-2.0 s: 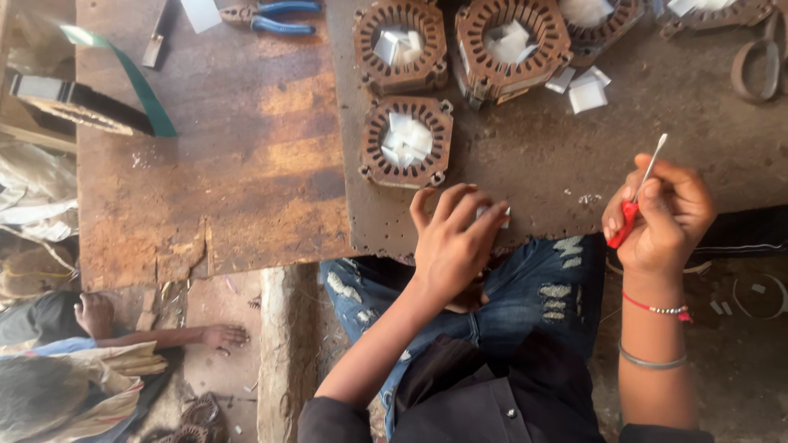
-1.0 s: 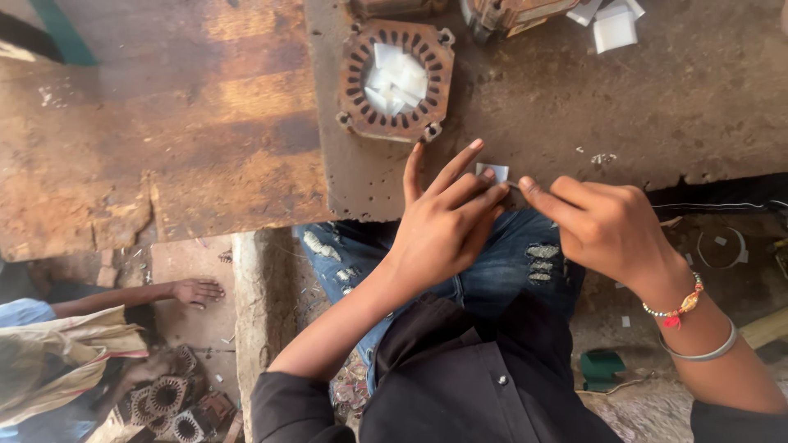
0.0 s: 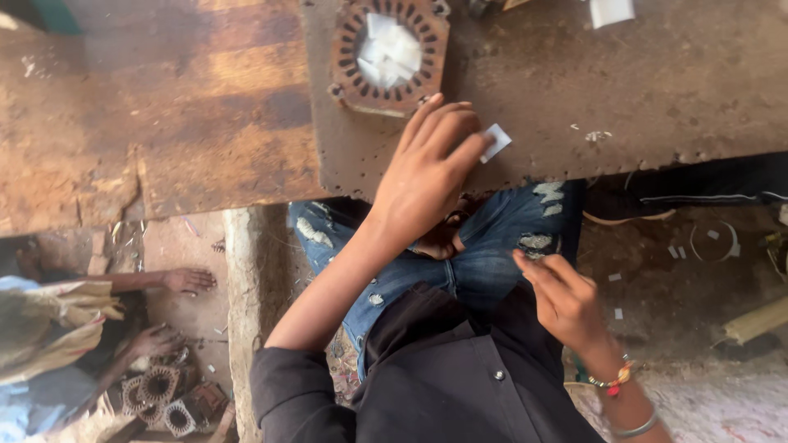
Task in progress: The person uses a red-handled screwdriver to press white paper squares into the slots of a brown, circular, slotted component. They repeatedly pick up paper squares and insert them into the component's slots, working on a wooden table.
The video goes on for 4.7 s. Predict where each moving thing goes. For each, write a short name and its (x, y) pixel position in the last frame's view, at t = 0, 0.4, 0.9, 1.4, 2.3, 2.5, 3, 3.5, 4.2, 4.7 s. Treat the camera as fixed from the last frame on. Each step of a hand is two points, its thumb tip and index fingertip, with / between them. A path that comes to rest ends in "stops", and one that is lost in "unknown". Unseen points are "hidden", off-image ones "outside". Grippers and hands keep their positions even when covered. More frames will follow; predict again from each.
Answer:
red-handled screwdriver: (537, 266) (536, 251) (546, 170) (537, 181) (622, 149) (634, 144) (631, 145) (631, 147) (645, 151) (658, 155)
small stack of white paper squares: (612, 10) (612, 10) (612, 10) (612, 10) (612, 10) (612, 10) (612, 10) (612, 10) (612, 10) outside
left hand: (478, 162)/(491, 138) (478, 179)/(506, 152) (475, 191)/(498, 155) (503, 187)/(498, 138) (420, 99)/(441, 63) (385, 62)/(415, 3) (384, 67)/(389, 1) (415, 57)/(411, 21) (576, 74)/(617, 14) (634, 15)/outside
right hand: (535, 271)/(517, 251) (530, 256)/(517, 233) (558, 177)/(527, 153) (549, 186)/(519, 163) (628, 132)/(614, 125) (648, 129)/(627, 122) (646, 135)/(622, 127) (647, 136)/(626, 127) (663, 143)/(643, 127) (674, 147)/(653, 130)

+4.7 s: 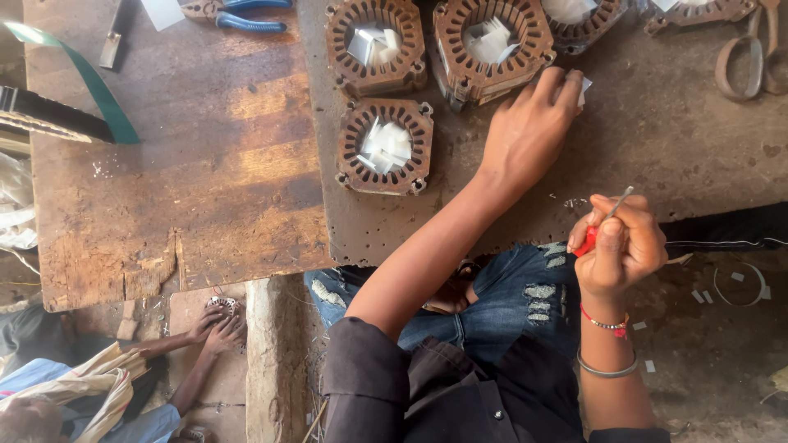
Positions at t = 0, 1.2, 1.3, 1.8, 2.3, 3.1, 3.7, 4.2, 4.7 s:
red-handled screwdriver: (601, 224) (593, 219) (595, 217) (533, 220) (520, 230) (577, 208) (627, 146) (646, 164) (539, 240)
white paper square: hidden (548, 139) (531, 169) (474, 207) (478, 212) (465, 221) (471, 213) (469, 218) (469, 222)
white paper square: hidden (484, 111) (429, 168) stops
small stack of white paper squares: (580, 90) (549, 115) (545, 130) stops
left hand: (569, 111)/(574, 72) (534, 182)/(548, 157) (514, 210)/(529, 176) (470, 247)/(487, 212) (471, 250)/(481, 219) (478, 246)/(486, 215) (473, 237)/(476, 215) (467, 250)/(479, 221) (471, 256)/(481, 227)
right hand: (611, 218)/(594, 203) (605, 214)/(590, 198) (606, 212)/(590, 196) (541, 221)/(525, 199) (538, 239)/(509, 214) (546, 208)/(545, 180) (597, 135)/(588, 134) (629, 141)/(615, 130) (541, 253)/(522, 226)

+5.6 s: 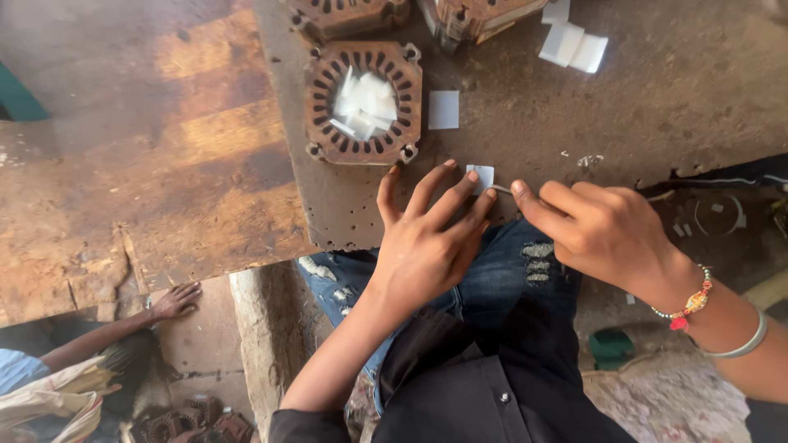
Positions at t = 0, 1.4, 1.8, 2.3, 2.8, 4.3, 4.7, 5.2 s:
red-handled screwdriver: (532, 202) (601, 173) (608, 170) (614, 175) (627, 180) (525, 192) (528, 196) (530, 216)
white paper square: (443, 110) (443, 110) (443, 110) (443, 110) (469, 169) (463, 181) (464, 176) (461, 203)
left hand: (482, 225)/(492, 193) (309, 102)/(332, 66) (331, 112)/(347, 77) (350, 109)/(352, 58) (467, 195)/(474, 177) (461, 224)/(480, 183) (468, 238)/(482, 191) (482, 235)/(490, 179)
right hand: (565, 209)/(518, 185) (607, 164)/(592, 156) (619, 166)/(603, 153) (626, 167)/(607, 157) (638, 173)/(622, 161) (553, 195)/(501, 176) (561, 206)/(511, 180) (541, 212)/(514, 196)

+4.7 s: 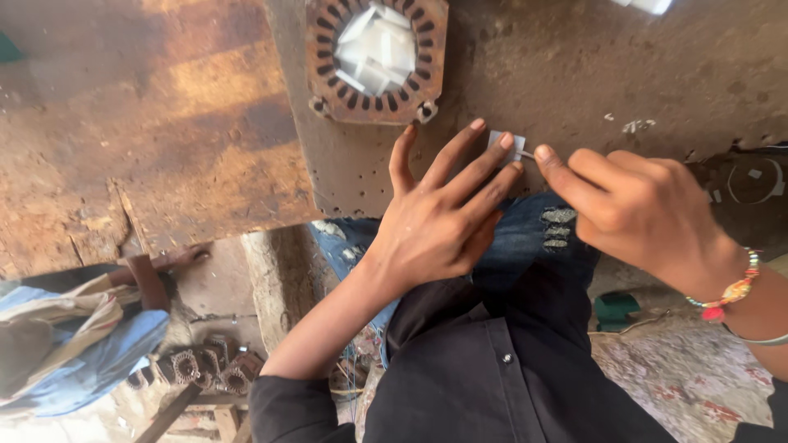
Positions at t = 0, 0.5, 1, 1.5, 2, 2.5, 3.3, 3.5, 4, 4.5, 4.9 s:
red-handled screwdriver: (561, 171) (561, 193) (527, 288) (593, 254) (573, 182) (567, 181) (709, 129) (693, 134) (691, 134) (714, 131) (718, 131)
white paper square: (506, 148) (501, 170) (518, 168) (498, 186) (515, 166) (512, 155) hidden hidden hidden hidden hidden
white paper square: outside outside outside outside outside outside outside outside outside outside (586, 35)
left hand: (493, 214)/(513, 163) (507, 211)/(524, 150) (495, 193)/(516, 181) (494, 191)/(515, 163) (493, 211)/(521, 162) (490, 208)/(512, 172) (467, 180)/(473, 149) (359, 29)/outside (365, 50)/(405, 1) (557, 128)/(617, 53) (634, 24)/outside
right hand: (597, 184)/(545, 153) (574, 189)/(546, 170) (527, 288)/(500, 269) (584, 247)/(582, 227) (584, 180)/(550, 158) (601, 186)/(551, 162) (710, 107)/(705, 84) (701, 113)/(700, 88) (700, 114)/(691, 100) (729, 116)/(717, 100) (732, 117)/(714, 107)

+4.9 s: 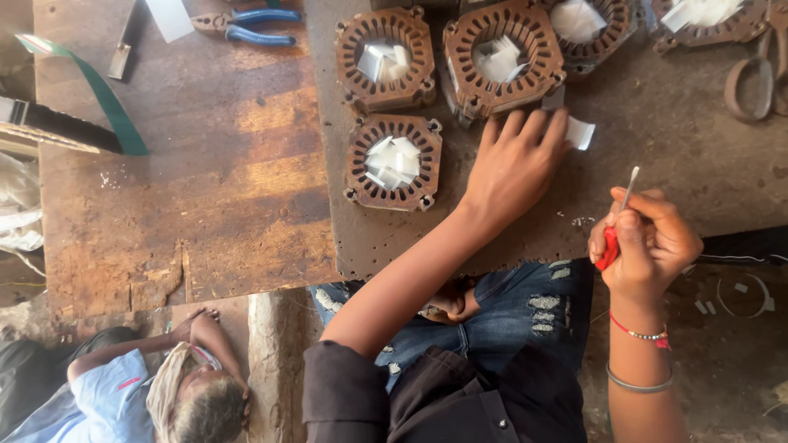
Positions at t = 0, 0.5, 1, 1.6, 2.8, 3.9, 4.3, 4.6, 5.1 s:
red-handled screwdriver: (619, 220) (621, 229) (600, 237) (529, 246) (524, 359) (515, 257) (520, 257) (520, 277) (586, 227)
white paper square: (528, 157) (502, 191) (477, 223) (479, 232) (476, 244) (473, 249) (474, 242) (474, 243) hidden
left hand: (556, 151)/(559, 114) (534, 164)/(551, 127) (464, 260)/(481, 227) (480, 271)/(498, 237) (461, 255)/(478, 249) (464, 279)/(479, 251) (462, 272)/(482, 241) (469, 285)/(481, 239) (362, 156)/(399, 135)
right hand: (625, 211)/(614, 204) (632, 226)/(624, 216) (596, 225)/(586, 218) (541, 251)/(513, 228) (526, 355)/(501, 344) (543, 263)/(501, 244) (531, 261)/(510, 247) (546, 277)/(508, 269) (593, 220)/(592, 201)

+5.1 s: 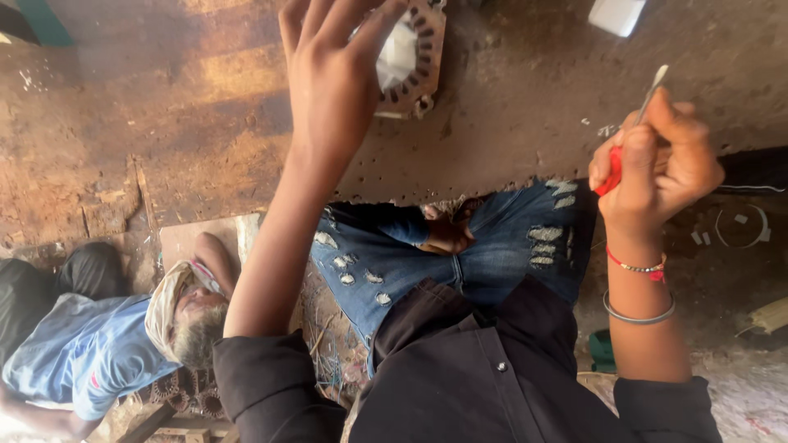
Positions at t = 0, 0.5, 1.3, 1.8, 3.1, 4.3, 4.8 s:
red-handled screwdriver: (632, 134) (644, 127) (648, 138) (641, 144) (540, 191) (551, 160) (546, 165)
white paper square: hidden hidden (541, 102) (501, 159) (478, 164) (481, 146) (489, 151)
left hand: (350, 41)/(399, 7) (411, 53)/outside (547, 186)/(533, 119) (489, 164)/(499, 139) (492, 194)/(498, 153) (483, 178)/(493, 141) (476, 197)/(496, 156)
right hand: (642, 125)/(645, 100) (653, 122)/(659, 99) (654, 130)/(669, 101) (647, 136)/(659, 109) (551, 201)/(526, 183) (556, 160)/(535, 136) (563, 171)/(529, 149)

